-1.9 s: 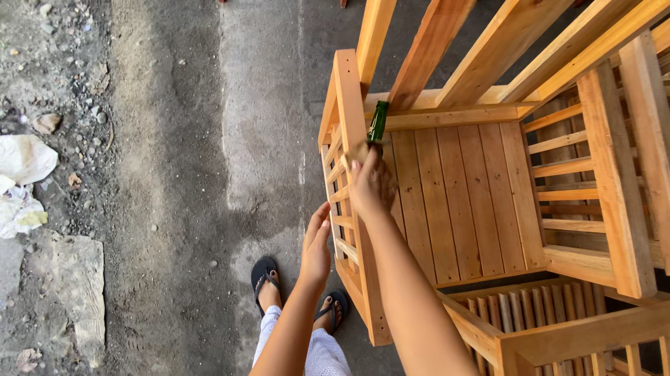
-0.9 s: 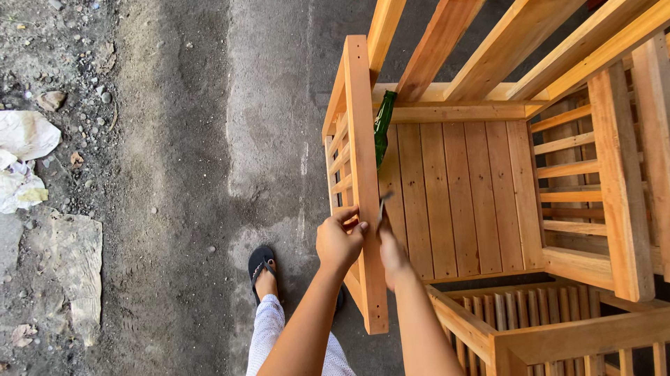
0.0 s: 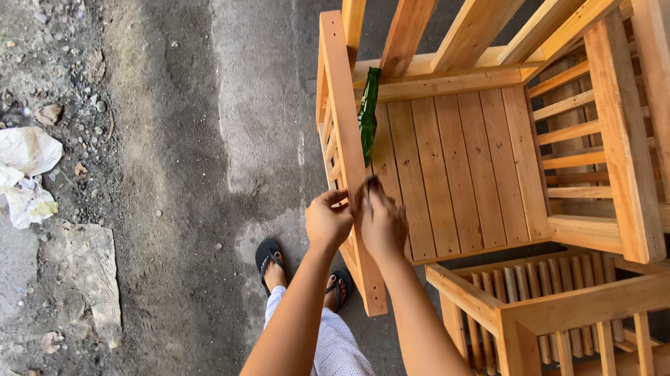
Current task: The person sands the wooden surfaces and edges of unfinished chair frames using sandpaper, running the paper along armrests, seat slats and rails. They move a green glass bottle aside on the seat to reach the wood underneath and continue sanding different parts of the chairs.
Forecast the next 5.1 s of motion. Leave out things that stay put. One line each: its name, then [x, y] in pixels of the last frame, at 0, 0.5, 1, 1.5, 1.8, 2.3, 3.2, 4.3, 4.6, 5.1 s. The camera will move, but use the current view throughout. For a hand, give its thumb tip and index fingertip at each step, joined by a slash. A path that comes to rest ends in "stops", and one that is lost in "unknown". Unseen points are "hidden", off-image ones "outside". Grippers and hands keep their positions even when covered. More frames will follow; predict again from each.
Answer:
folded sheet of sandpaper: [368, 190] [370, 193] [373, 201] [373, 192] [363, 174] [366, 219] [370, 168] [413, 196] [382, 161] [366, 153]
left hand: [354, 206]/[347, 194] [354, 206]/[344, 194] [354, 207]/[346, 193] [355, 206]/[348, 192] [354, 203]/[346, 190] [355, 203]/[349, 190] [348, 198]/[351, 185] [352, 153]/[349, 142] [377, 143]/[381, 154] [347, 139]/[353, 128]
right hand: [369, 207]/[371, 191] [367, 197]/[360, 195] [376, 212]/[360, 212] [374, 199]/[360, 196] [367, 175]/[359, 168] [371, 221]/[374, 212] [369, 174]/[388, 152] [419, 205]/[411, 209] [413, 158]/[393, 154] [385, 154]/[386, 150]

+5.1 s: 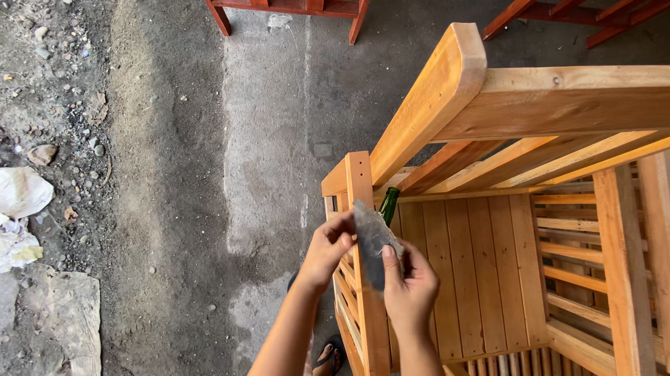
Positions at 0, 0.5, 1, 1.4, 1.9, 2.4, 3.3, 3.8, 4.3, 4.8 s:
folded sheet of sandpaper: [374, 242] [369, 212] [350, 172] [348, 162] [345, 172] [349, 187] [345, 190] [336, 142] [349, 207] [350, 145]
left hand: [356, 230]/[362, 213] [381, 228]/[372, 224] [356, 186]/[332, 162] [351, 168]/[329, 150] [351, 183]/[325, 161] [351, 193]/[325, 173] [347, 200]/[319, 180] [341, 145]/[323, 132] [348, 213]/[327, 190] [351, 150]/[335, 130]
right hand: [393, 247]/[393, 240] [386, 241]/[374, 244] [377, 240]/[367, 241] [374, 244]/[367, 244] [372, 240]/[366, 238] [370, 248]/[367, 244] [364, 255]/[359, 257] [364, 258]/[358, 261] [367, 256]/[360, 258] [382, 256]/[372, 257]

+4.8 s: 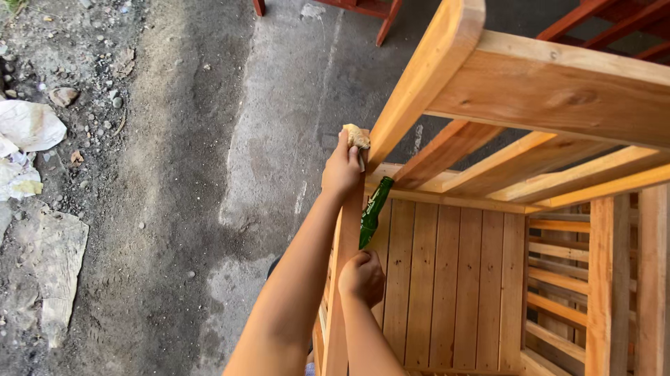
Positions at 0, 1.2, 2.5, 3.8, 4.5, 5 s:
folded sheet of sandpaper: [357, 139] [362, 136] [354, 215] [368, 244] [360, 290] [355, 341]
left hand: [357, 143]/[345, 122] [356, 136]/[359, 130] [351, 223]/[342, 199] [369, 253]/[350, 220] [361, 296]/[341, 261] [357, 353]/[338, 315]
right hand: [368, 256]/[358, 256] [372, 266]/[363, 264] [371, 255]/[363, 255] [423, 271]/[415, 267] [413, 293]/[405, 284] [451, 322]/[411, 286]

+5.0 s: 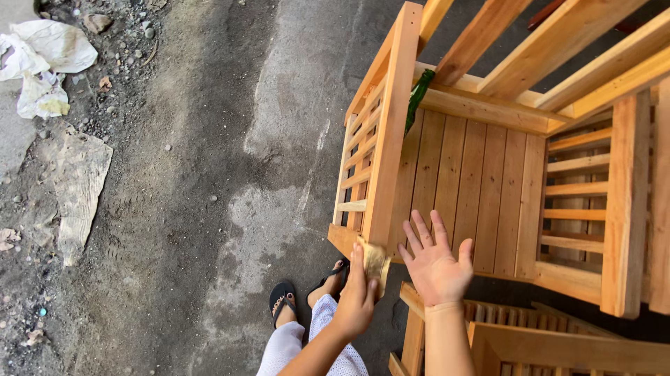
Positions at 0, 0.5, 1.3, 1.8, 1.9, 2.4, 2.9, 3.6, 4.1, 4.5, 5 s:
folded sheet of sandpaper: [374, 263] [381, 197] [391, 226] [402, 206] [415, 221] [383, 240] [332, 242] [322, 244] [325, 237] [323, 249] [324, 236]
left hand: [375, 274]/[358, 238] [385, 197]/[367, 165] [386, 236]/[373, 208] [400, 210]/[405, 199] [401, 215]/[414, 214] [328, 202]/[327, 196] [319, 194]/[324, 179] [306, 204]/[305, 192] stops
right hand: [471, 237]/[431, 210] [490, 277]/[446, 244] [467, 271]/[432, 249] [455, 264]/[437, 249] [452, 262]/[435, 243] [391, 262]/[390, 251] [331, 256]/[315, 250] [328, 237]/[304, 236] [329, 225]/[305, 231] [326, 233]/[312, 223] [336, 229]/[306, 227]

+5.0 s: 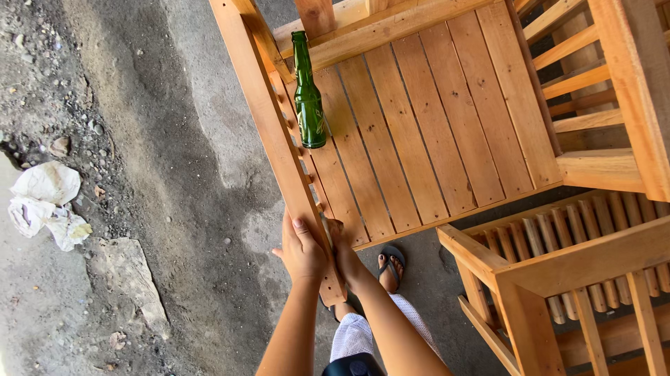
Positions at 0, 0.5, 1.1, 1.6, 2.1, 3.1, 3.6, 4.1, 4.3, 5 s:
folded sheet of sandpaper: [330, 230] [319, 199] [314, 191] [320, 208] [321, 213] [312, 194] [323, 198] [329, 191] [309, 137] [316, 198]
left hand: [296, 218]/[291, 202] [299, 216]/[293, 200] [297, 211]/[295, 194] [296, 208]/[298, 190] [297, 209]/[301, 192] [298, 217]/[298, 198] [311, 222]/[311, 200] [329, 237]/[324, 217] [322, 235]/[306, 209] [269, 118]/[273, 115]
right hand: [334, 221]/[313, 227] [322, 203]/[293, 204] [317, 208]/[304, 191] [322, 225]/[313, 195] [313, 236]/[311, 200] [308, 208]/[310, 172] [313, 214]/[324, 175] [323, 206]/[328, 170] [301, 149]/[310, 119] [313, 212]/[320, 181]

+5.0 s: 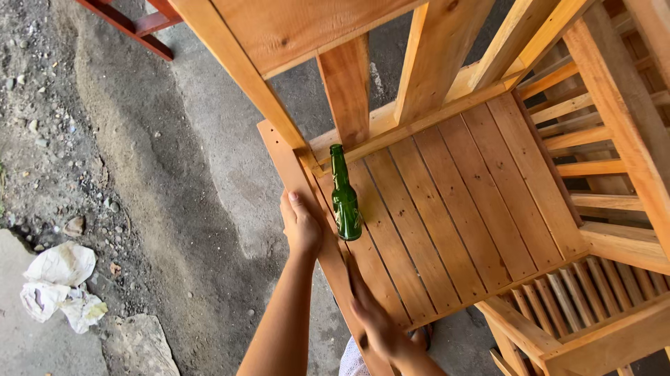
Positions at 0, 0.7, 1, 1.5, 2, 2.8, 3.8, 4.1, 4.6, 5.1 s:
folded sheet of sandpaper: [348, 274] [329, 253] [308, 210] [299, 193] [292, 171] [302, 182] [316, 214] [299, 182] [312, 203] [306, 168]
left hand: [292, 193]/[293, 186] [284, 203]/[293, 196] [282, 204]/[290, 197] [288, 204]/[294, 198] [292, 202]/[295, 194] [288, 202]/[289, 196] [290, 200]/[294, 199] [293, 198]/[293, 197] [303, 196]/[297, 190] [306, 194]/[298, 188]
right hand: [350, 293]/[348, 253] [328, 265]/[329, 232] [306, 226]/[306, 196] [298, 207]/[299, 181] [303, 199]/[303, 174] [308, 197]/[303, 195] [318, 209]/[306, 194] [307, 196]/[299, 189] [315, 199]/[308, 177] [318, 187]/[310, 169]

